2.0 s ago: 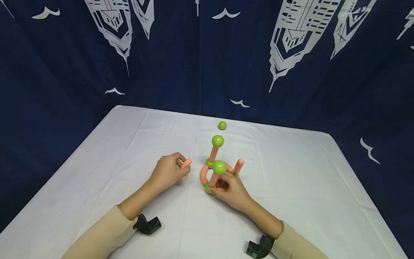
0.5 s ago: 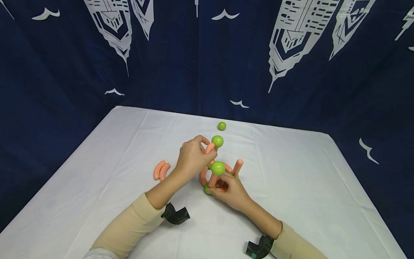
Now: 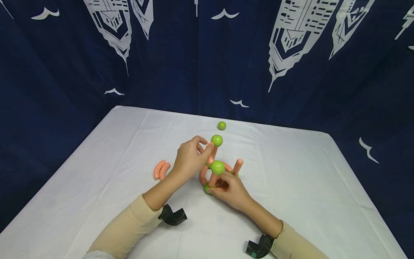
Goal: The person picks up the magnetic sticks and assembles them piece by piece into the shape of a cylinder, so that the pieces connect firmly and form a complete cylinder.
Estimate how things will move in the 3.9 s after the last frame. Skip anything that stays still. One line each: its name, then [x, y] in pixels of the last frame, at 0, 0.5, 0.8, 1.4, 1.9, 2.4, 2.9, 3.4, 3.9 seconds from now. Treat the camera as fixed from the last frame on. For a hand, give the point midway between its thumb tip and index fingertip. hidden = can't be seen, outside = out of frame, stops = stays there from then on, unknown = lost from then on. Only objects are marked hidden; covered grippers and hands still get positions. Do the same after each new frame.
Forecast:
pink and green magnetic stick structure: [218, 169] [218, 169] [218, 169] [217, 168] [213, 161] [211, 159] stops
curved pink magnetic stick: [208, 153] [208, 153] [208, 153] [207, 152] [204, 139] stops
left hand: [214, 145] [205, 166] [213, 181] [216, 186] [207, 172] [201, 167] stops
right hand: [214, 188] [225, 188] [239, 180] [235, 174] [230, 175] [228, 175] [237, 156] [238, 138] [227, 128]

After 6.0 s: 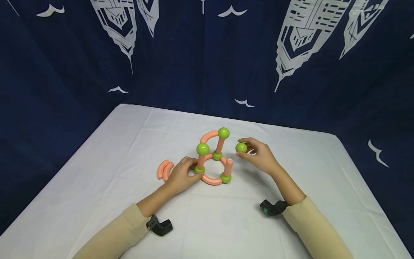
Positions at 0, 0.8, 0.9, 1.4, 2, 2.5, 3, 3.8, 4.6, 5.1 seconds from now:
pink and green magnetic stick structure: [215, 159] [215, 159] [215, 159] [216, 159] [216, 158] [216, 158] [220, 159] [226, 161] stops
curved pink magnetic stick: [208, 135] [208, 136] [207, 136] [208, 136] [208, 135] [209, 134] [218, 134] [233, 139] [236, 141] [236, 141]
green magnetic ball: [241, 148] [233, 155] [233, 155] [234, 156] [234, 156] [233, 156] [232, 161] [226, 165] [222, 164] [222, 165]
left hand: [206, 169] [207, 169] [206, 169] [206, 169] [206, 169] [206, 167] [208, 163] [218, 160] [218, 160] [193, 165]
right hand: [242, 147] [235, 156] [234, 156] [235, 156] [231, 175] [231, 179] [231, 182] [225, 188] stops

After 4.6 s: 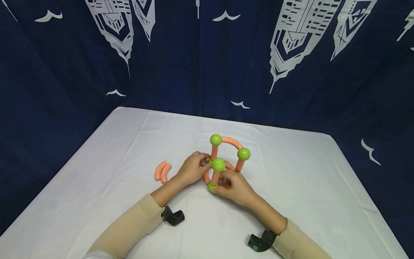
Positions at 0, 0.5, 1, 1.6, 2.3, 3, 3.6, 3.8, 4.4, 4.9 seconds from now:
curved pink magnetic stick: [164, 173] [166, 170] [167, 168] [172, 170] [184, 158] [195, 154] [203, 151] [205, 151] [210, 150] [210, 151]
left hand: [215, 161] [190, 166] [173, 167] [178, 170] [191, 156] [204, 151] [210, 147] [212, 147] [217, 146] [209, 156]

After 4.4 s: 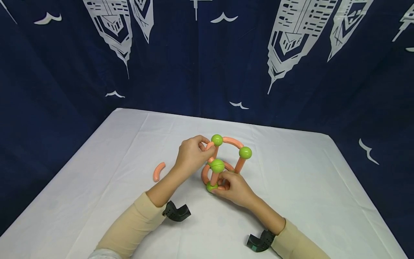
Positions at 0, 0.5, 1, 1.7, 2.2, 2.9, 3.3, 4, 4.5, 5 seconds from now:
curved pink magnetic stick: [233, 141] [233, 141] [233, 141] [233, 142] [234, 142] [214, 139] [218, 137] [225, 138] [229, 139] [233, 140]
green magnetic ball: [217, 165] [218, 166] [218, 166] [217, 166] [216, 165] [243, 161] [239, 163] [229, 168] [225, 168] [223, 167]
curved pink magnetic stick: [208, 150] [209, 151] [209, 151] [209, 152] [209, 150] [242, 146] [243, 150] [243, 159] [241, 162] [241, 165]
left hand: [216, 146] [208, 156] [214, 180] [220, 188] [218, 186] [211, 175] [210, 170] [212, 164] [215, 162] [218, 162]
right hand: [219, 188] [225, 189] [239, 184] [239, 175] [237, 175] [237, 182] [236, 186] [228, 190] [223, 190] [222, 189]

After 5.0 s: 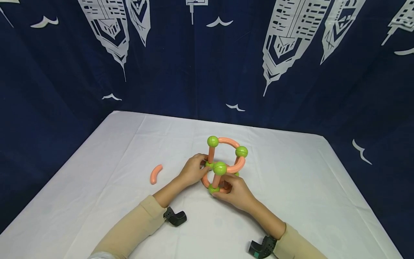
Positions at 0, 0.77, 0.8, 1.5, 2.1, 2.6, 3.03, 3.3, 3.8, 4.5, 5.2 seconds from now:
curved pink magnetic stick: [155, 173] [156, 173] [156, 173] [157, 173] [158, 167] [163, 166] [167, 165] [173, 163] [182, 162] [195, 159] [205, 154]
left hand: [215, 163] [186, 164] [183, 164] [161, 170] [163, 162] [169, 161] [174, 160] [181, 159] [191, 158] [204, 154] [213, 149]

